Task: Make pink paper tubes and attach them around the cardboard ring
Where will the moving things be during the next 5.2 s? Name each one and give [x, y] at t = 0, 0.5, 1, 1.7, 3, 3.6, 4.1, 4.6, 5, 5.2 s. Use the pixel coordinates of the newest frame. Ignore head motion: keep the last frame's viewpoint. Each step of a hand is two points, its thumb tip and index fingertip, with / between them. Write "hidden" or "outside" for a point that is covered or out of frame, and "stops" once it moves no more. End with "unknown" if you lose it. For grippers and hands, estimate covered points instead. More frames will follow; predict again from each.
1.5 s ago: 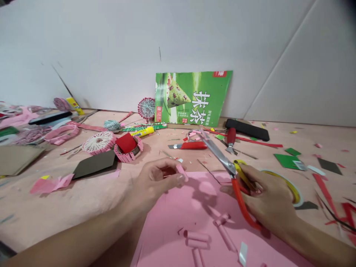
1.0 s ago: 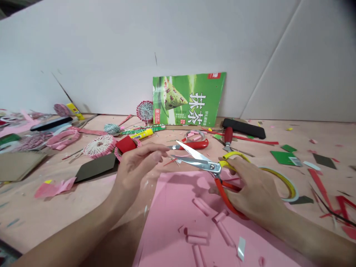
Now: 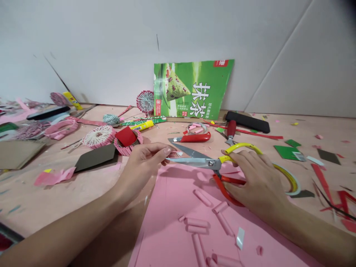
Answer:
scissors with red and yellow handles: [215, 164] [212, 166] [238, 148] [250, 139] [220, 177] stops
pink paper tube: hidden hidden hidden hidden [167, 158] [170, 162] [172, 164] stops
left hand: [173, 147]/[178, 154] [177, 151]/[176, 159] [167, 144]/[171, 140] [200, 128]/[198, 132] [169, 162]/[169, 156] [175, 168]/[173, 160] [176, 169]/[173, 160] [177, 173]/[174, 163] stops
right hand: [218, 171]/[225, 156] [216, 170]/[224, 157] [228, 157]/[245, 161] [236, 150]/[244, 149] [229, 178]/[232, 177] [223, 181]/[241, 189] [223, 182]/[230, 178] [228, 177]/[237, 185] [224, 180]/[239, 187] [223, 181]/[240, 188]

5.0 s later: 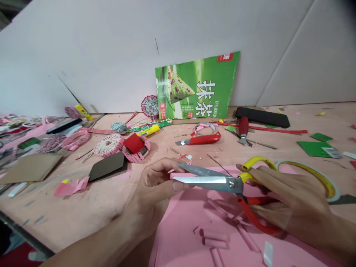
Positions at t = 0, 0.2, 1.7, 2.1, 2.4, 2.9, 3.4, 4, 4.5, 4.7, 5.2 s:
scissors with red and yellow handles: [235, 185] [236, 185] [232, 186] [232, 186] [233, 185] [262, 152] [285, 139] [272, 136] [248, 156] [241, 166] [237, 172]
pink paper tube: [182, 176] [182, 175] [181, 173] [182, 175] [182, 174] [188, 177] [206, 220] stops
pink paper tube: hidden hidden hidden hidden hidden hidden hidden hidden [197, 152] [191, 158] [186, 158]
left hand: [188, 183]/[184, 175] [187, 183]/[183, 173] [187, 179]/[181, 172] [187, 179]/[182, 171] [189, 177]/[184, 172] [194, 181]/[192, 181] [207, 150]/[208, 154] [206, 126]/[204, 129] [211, 160]/[201, 155] [208, 170]/[196, 164] [200, 166]/[195, 159]
right hand: [243, 187]/[261, 194] [241, 188]/[262, 195] [244, 195]/[264, 202] [249, 189]/[267, 204] [247, 186]/[268, 204] [242, 170]/[255, 164] [262, 154]/[259, 144] [254, 154]/[254, 144] [239, 171]/[259, 169] [238, 176]/[253, 170] [244, 179]/[243, 165]

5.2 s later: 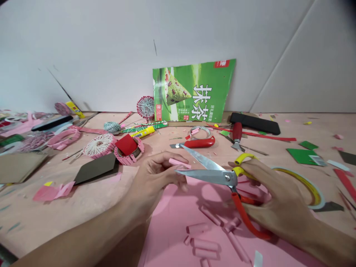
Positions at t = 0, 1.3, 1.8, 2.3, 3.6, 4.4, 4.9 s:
scissors with red and yellow handles: [230, 179] [228, 178] [227, 178] [227, 180] [225, 180] [234, 173] hidden
pink paper tube: [180, 164] [184, 164] [184, 164] [184, 164] [183, 165] [184, 166] [197, 206]
left hand: [194, 174]/[188, 166] [189, 171]/[196, 166] [189, 170]/[196, 167] [190, 170]/[195, 172] [187, 168]/[193, 173] [189, 170]/[188, 175] [204, 173]/[191, 177]
right hand: [236, 186]/[236, 172] [230, 187]/[235, 172] [232, 189]/[235, 174] [229, 192]/[237, 181] [240, 184]/[241, 185] [239, 181]/[254, 191] unknown

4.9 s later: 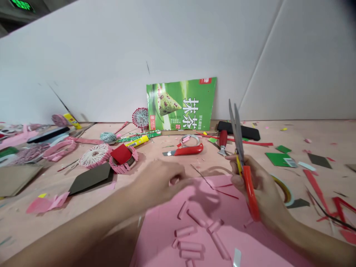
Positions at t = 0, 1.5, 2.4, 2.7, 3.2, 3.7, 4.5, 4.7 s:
scissors with red and yellow handles: hidden [235, 155] [221, 173] [220, 172] [216, 173] [215, 173] [214, 182] [214, 181]
left hand: [191, 179]/[180, 183] [197, 142]/[198, 137] [177, 169]/[173, 173] [182, 171]/[183, 168] [182, 173]/[185, 179] [177, 168]/[177, 164] [174, 169]/[171, 163] [173, 170]/[171, 165]

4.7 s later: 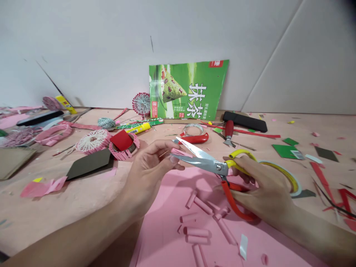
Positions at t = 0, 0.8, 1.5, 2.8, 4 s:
pink paper tube: [181, 154] [180, 154] [178, 155] [185, 187] [185, 187]
left hand: [183, 154]/[181, 148] [181, 153]/[175, 149] [181, 154]/[175, 150] [151, 138]/[154, 147] [123, 192]/[135, 189]
right hand: [223, 177]/[234, 174] [227, 179]/[249, 189] [224, 177]/[249, 187] [225, 170]/[229, 156] [222, 174]/[233, 166]

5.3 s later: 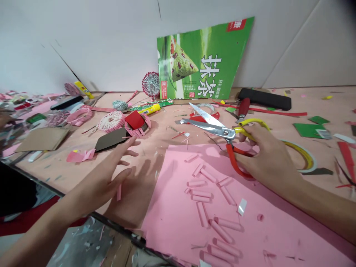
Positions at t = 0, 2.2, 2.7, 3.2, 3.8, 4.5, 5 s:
scissors with red and yellow handles: [229, 134] hidden [223, 154] [221, 154] [228, 151] [228, 143] [227, 145]
pink paper tube: [119, 192] [180, 134] [177, 136] [178, 136] [178, 136] [172, 132] [171, 131]
left hand: [134, 165]/[135, 156] [186, 139]/[183, 134] [185, 142]/[183, 138] [185, 140]/[183, 138] [184, 138]/[182, 138] [181, 133]/[180, 136] [181, 131]/[179, 137]

